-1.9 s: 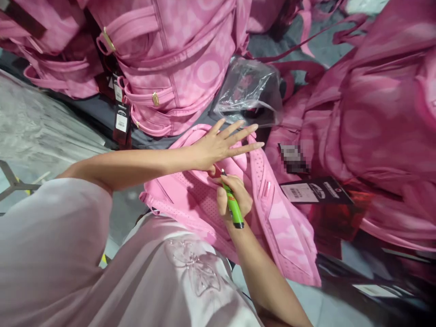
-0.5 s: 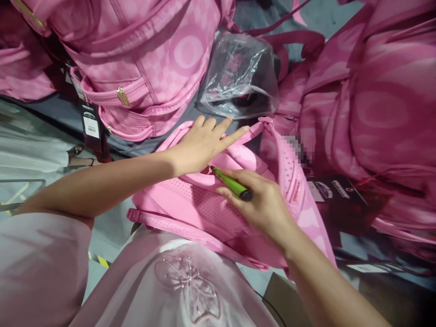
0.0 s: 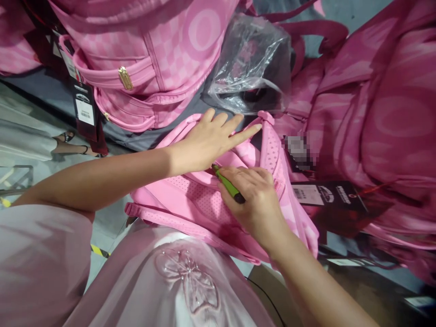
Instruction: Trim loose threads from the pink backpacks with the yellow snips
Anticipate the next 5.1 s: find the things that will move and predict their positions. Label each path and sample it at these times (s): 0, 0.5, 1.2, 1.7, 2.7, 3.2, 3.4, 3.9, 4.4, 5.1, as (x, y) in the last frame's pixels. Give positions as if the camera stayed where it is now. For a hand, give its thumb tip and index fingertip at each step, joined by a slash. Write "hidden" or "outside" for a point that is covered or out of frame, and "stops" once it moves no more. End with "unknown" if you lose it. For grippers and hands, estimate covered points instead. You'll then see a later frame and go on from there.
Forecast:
green pen-shaped trimming tool: (228, 183) (230, 186) (231, 188) (214, 183) (202, 179) (200, 179) (203, 175) hidden hidden (301, 85)
pink patterned backpack: (221, 200) (222, 198) (226, 202) (234, 206) (230, 202) (230, 201) (231, 199) (224, 202) (215, 181) (223, 203)
left hand: (228, 161)/(262, 124) (226, 159)/(260, 125) (201, 162)/(243, 116) (188, 159)/(228, 116) (184, 150)/(228, 117) (184, 151)/(228, 117) (182, 150)/(228, 115) (178, 143)/(225, 119) (172, 146)/(222, 121) (199, 147)/(228, 116)
right hand: (222, 181)/(217, 176) (221, 182)/(217, 175) (221, 185)/(216, 175) (207, 182)/(203, 170) (195, 176)/(192, 166) (195, 175)/(192, 166) (193, 174)/(189, 164) (285, 105)/(276, 100) (254, 89)/(256, 90) (291, 75)/(274, 78)

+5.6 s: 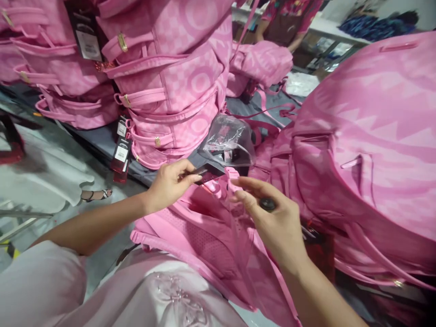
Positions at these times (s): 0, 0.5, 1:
green pen-shaped trimming tool: (267, 204) (242, 218) (230, 216)
pink patterned backpack: (208, 236) (199, 235) (199, 226)
small black card: (208, 172) (209, 202) hidden
left hand: (200, 177)/(195, 180) (198, 212)/(195, 201) (172, 209)/(168, 177)
right hand: (234, 189)/(232, 176) (219, 204)/(215, 205) (195, 209)/(194, 213)

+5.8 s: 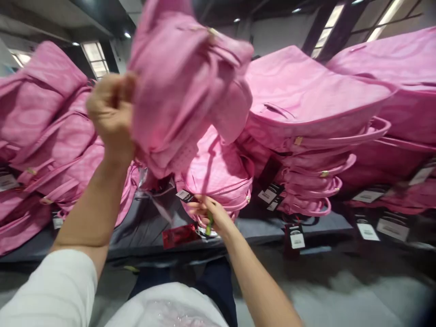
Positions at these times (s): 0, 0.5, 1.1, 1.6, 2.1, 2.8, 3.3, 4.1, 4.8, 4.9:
green pen-shaped trimming tool: (209, 223) hidden hidden (194, 255) (191, 251) (185, 243) (207, 239) (197, 230) (196, 224) (197, 223)
pink patterned backpack: (171, 179) (133, 221) (143, 232) (149, 229) (149, 223) (146, 220) (146, 214) (145, 212) stops
right hand: (200, 195)/(195, 198) (171, 223)/(178, 209) (185, 246)/(185, 225) (173, 248)/(169, 242) (187, 241)/(197, 239) (192, 229)/(189, 226) (195, 228)/(193, 225) (187, 219)/(186, 227) (185, 215)/(186, 224) (185, 214)/(186, 224)

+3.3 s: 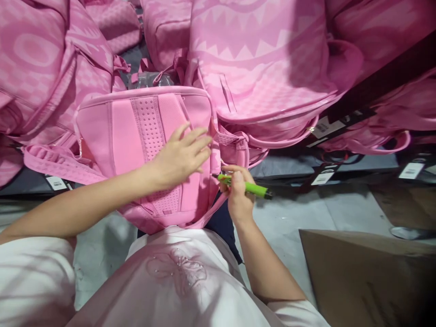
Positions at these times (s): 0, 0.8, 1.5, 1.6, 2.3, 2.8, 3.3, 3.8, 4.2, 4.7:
green pen-shaped trimming tool: (245, 186) (227, 173) (226, 166) (229, 165) (232, 164) (228, 169) (205, 185) (178, 204) (186, 193) (196, 174)
pink patterned backpack: (150, 154) (148, 151) (146, 148) (146, 149) (151, 152) (151, 162) (148, 164) (166, 211) (173, 198) (177, 191)
left hand: (205, 169)/(205, 159) (196, 161)/(194, 168) (197, 162)/(196, 168) (198, 161)/(198, 167) (200, 160)/(200, 166) (199, 162)/(196, 166) (176, 189)/(165, 179) (157, 168)/(158, 136) (166, 165)/(171, 126) (168, 162)/(175, 128)
right hand: (228, 172)/(221, 167) (212, 159)/(210, 170) (211, 154)/(209, 166) (210, 153)/(210, 166) (212, 151)/(213, 166) (214, 157)/(214, 170) unknown

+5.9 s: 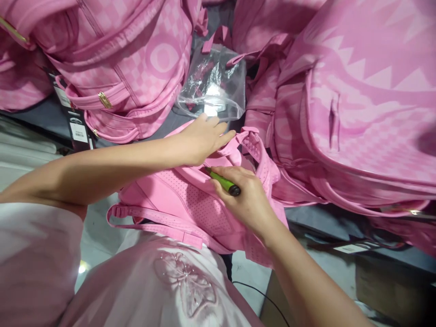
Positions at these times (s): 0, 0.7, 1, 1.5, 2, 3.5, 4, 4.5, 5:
green pen-shaped trimming tool: (223, 182) (219, 182) (218, 182) (215, 180) (200, 180) (189, 170) (192, 172) (191, 172) (241, 102)
pink patterned backpack: (201, 195) (200, 195) (200, 195) (204, 196) (207, 206) (203, 199) (205, 200) (206, 203) (203, 198)
left hand: (212, 161)/(237, 135) (211, 156)/(235, 136) (211, 154)/(234, 135) (210, 158)/(234, 134) (181, 161)/(220, 121) (174, 155)/(217, 124) (174, 155)/(216, 126) (174, 149)/(215, 125) (171, 142)/(215, 126)
right hand: (211, 181)/(205, 172) (209, 180)/(204, 171) (207, 179)/(203, 170) (207, 178)/(204, 169) (191, 179)/(188, 165) (184, 169)/(179, 159) (183, 170)/(178, 158) (180, 167)/(175, 157) (233, 106)/(231, 107)

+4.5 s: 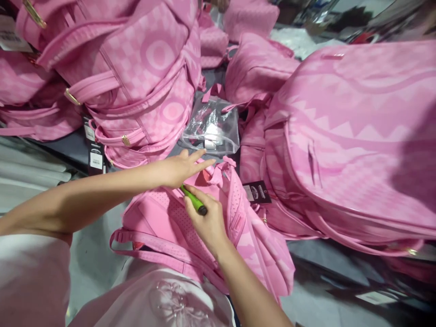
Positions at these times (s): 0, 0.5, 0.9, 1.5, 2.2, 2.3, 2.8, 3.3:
green pen-shaped trimming tool: (194, 200) (236, 141) (232, 139) (227, 137) (280, 208) (291, 210) (220, 205) (241, 210)
pink patterned backpack: (208, 232) (204, 226) (195, 212) (200, 219) (200, 279) (200, 279) (195, 248) (193, 236)
small black card: hidden hidden hidden (216, 145) (215, 189) (219, 198) (200, 198) (188, 200)
left hand: (179, 177)/(215, 160) (177, 172)/(215, 160) (177, 174)/(212, 159) (180, 174)/(212, 160) (206, 187)/(211, 184) (196, 200)/(212, 196) (166, 201)/(161, 164) (167, 203)/(165, 170)
right hand: (185, 195)/(180, 185) (229, 144)/(228, 144) (211, 140)/(215, 143) (226, 142)/(220, 140) (238, 196)/(235, 192) (246, 200)/(238, 197) (221, 205)/(207, 196) (193, 201)/(192, 199)

